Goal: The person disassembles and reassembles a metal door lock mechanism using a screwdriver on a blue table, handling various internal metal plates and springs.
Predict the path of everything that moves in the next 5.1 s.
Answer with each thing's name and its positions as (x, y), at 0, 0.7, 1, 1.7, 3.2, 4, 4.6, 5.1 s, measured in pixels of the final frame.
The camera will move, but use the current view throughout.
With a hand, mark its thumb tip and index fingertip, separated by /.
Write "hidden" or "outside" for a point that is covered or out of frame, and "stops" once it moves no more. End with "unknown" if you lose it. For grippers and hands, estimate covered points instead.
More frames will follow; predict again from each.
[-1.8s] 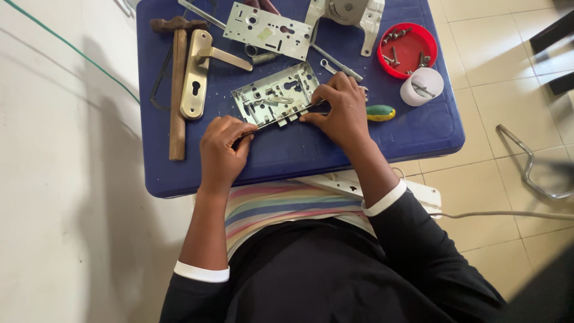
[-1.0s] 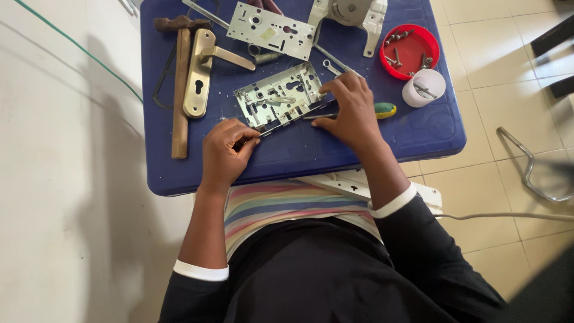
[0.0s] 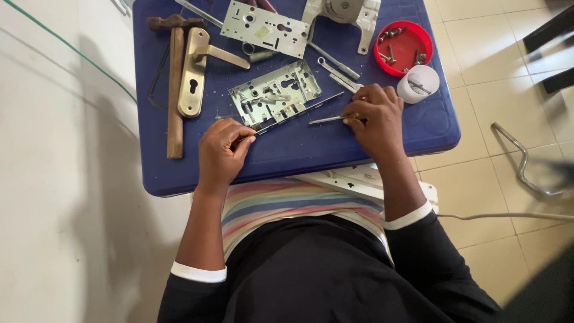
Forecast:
slotted metal faceplate strip: (299, 114) (300, 114) (301, 116) (299, 123) (293, 132) stops
green and yellow screwdriver: (354, 116) (372, 106) (374, 110) (379, 110) stops
three-pronged metal deadbolt: (287, 109) (287, 109) (287, 109) (287, 109) (280, 109) (282, 108) (280, 100) (278, 95)
left hand: (255, 136)/(251, 133) (257, 140)/(255, 135) (253, 136)/(250, 132) (252, 137)/(249, 133) (248, 128)/(233, 99) stops
right hand: (345, 123)/(345, 113) (363, 111)/(366, 101) (365, 116)/(365, 107) (319, 122)/(318, 103) (289, 122)/(284, 105) (290, 122)/(286, 103) (284, 111)/(282, 93) (280, 108)/(280, 81)

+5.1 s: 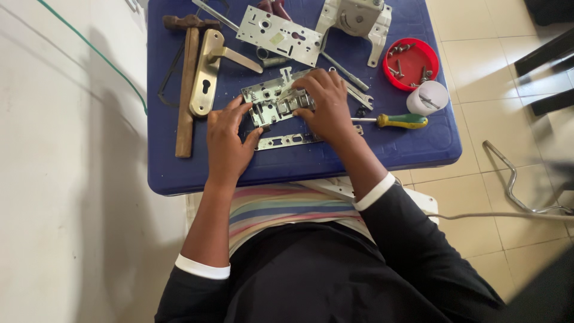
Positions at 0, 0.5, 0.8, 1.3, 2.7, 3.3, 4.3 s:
left hand: (261, 133)/(250, 105) (253, 133)/(249, 115) (269, 140)/(265, 121) (272, 130)/(266, 121) (271, 129)/(263, 98) (274, 130)/(265, 125) (275, 130)/(269, 124)
right hand: (293, 114)/(296, 87) (323, 147)/(323, 132) (322, 152)/(324, 137) stops

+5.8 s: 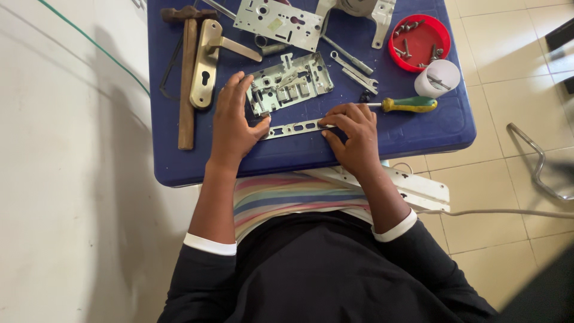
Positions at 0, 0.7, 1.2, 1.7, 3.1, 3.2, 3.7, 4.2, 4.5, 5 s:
open metal lock case: (289, 84) (289, 85) (291, 85) (291, 84) (296, 84) (296, 85) (297, 84) (297, 84) (298, 84) (301, 88)
slotted metal faceplate strip: (310, 127) (312, 126) (312, 127) (314, 127) (316, 124) (317, 124) (317, 124) (320, 124) stops
left hand: (268, 119)/(251, 79) (270, 121)/(252, 86) (270, 121)/(254, 84) (275, 124)/(255, 85) (263, 91)/(260, 90) (265, 89)/(261, 87) (272, 90)/(265, 86) (281, 98)/(276, 69) (275, 98)/(277, 70) (271, 98)/(281, 69)

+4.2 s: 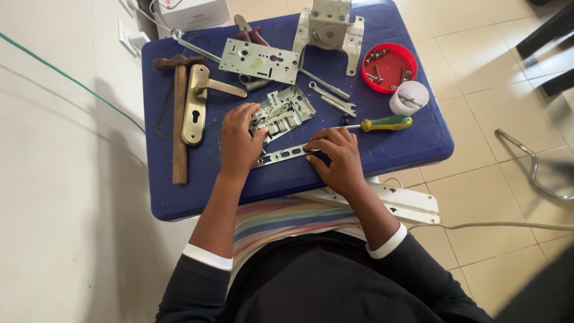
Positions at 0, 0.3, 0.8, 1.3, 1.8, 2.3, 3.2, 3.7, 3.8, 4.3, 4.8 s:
slotted metal faceplate strip: (300, 151) (300, 151) (302, 150) (298, 145) (294, 143) (289, 146) stops
flat lock cover plate with holes: (259, 61) (259, 61) (259, 61) (259, 61) (259, 61) (259, 61) (259, 61) (259, 61) (259, 61) (281, 58) (296, 79)
thin metal lever arm: (275, 112) (275, 112) (275, 112) (275, 112) (275, 112) (275, 112) (262, 122) (265, 120) (266, 120) (269, 120) (273, 120)
left hand: (264, 129)/(257, 105) (259, 130)/(258, 106) (255, 131)/(262, 105) (254, 126)/(257, 107) (249, 124)/(252, 104) (241, 129)/(242, 104) (257, 125)/(257, 113) (256, 126)/(257, 115) stops
right hand: (309, 158)/(309, 149) (309, 158)/(309, 150) (309, 157)/(309, 149) (309, 157)/(310, 147) (309, 154)/(309, 145) (295, 126)/(287, 112) (274, 131)/(274, 122) (274, 107)/(275, 89) (273, 93)/(273, 62) (303, 89)/(295, 37) (319, 97)/(301, 59)

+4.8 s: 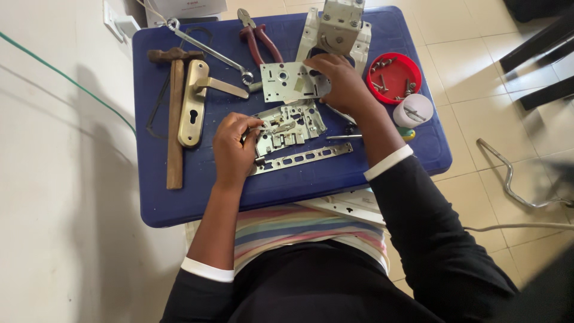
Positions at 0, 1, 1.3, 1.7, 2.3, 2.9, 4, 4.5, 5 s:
thin metal lever arm: (280, 128) (279, 128) (279, 129) (282, 127) (282, 128) (279, 126) (283, 129) (283, 125) (305, 86)
left hand: (259, 130)/(260, 122) (263, 129)/(263, 125) (264, 129)/(263, 125) (265, 130)/(265, 129) (264, 127)/(263, 127) (264, 129)/(263, 125) (268, 132)/(266, 131) (264, 126)/(263, 126) (283, 85)/(285, 84)
right hand: (322, 101)/(307, 60) (293, 132)/(288, 120) (290, 132)/(288, 124) (301, 123)/(292, 114) (304, 122)/(293, 113) (291, 131)/(291, 119) (304, 125)/(299, 118) (303, 123)/(301, 115) (321, 89)/(322, 81)

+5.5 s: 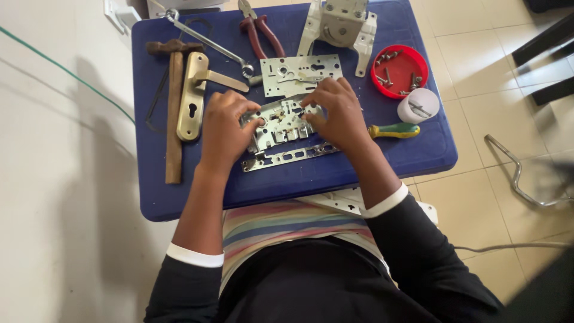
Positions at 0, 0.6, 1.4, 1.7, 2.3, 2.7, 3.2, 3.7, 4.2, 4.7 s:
three-pronged metal deadbolt: (290, 130) (288, 131) (310, 106) (326, 84) (313, 77) stops
small metal spindle hub: (257, 121) (254, 123) (255, 120) (254, 118) (267, 86) (276, 73) (283, 72) stops
left hand: (262, 123)/(257, 109) (261, 127)/(257, 120) (260, 123)/(256, 117) (261, 122)/(257, 115) (271, 90)/(269, 83) (281, 78)/(280, 67) (285, 126)/(282, 109) (285, 127)/(283, 112) (281, 124)/(277, 114) (282, 124)/(277, 113)
right hand: (305, 119)/(306, 105) (298, 144)/(300, 122) (323, 118)/(316, 109) (351, 96)/(330, 97) (319, 91)/(329, 77) (320, 89)/(330, 75) (320, 105)/(326, 87) (326, 121)/(330, 109) (327, 127)/(330, 121) (309, 132)/(311, 126)

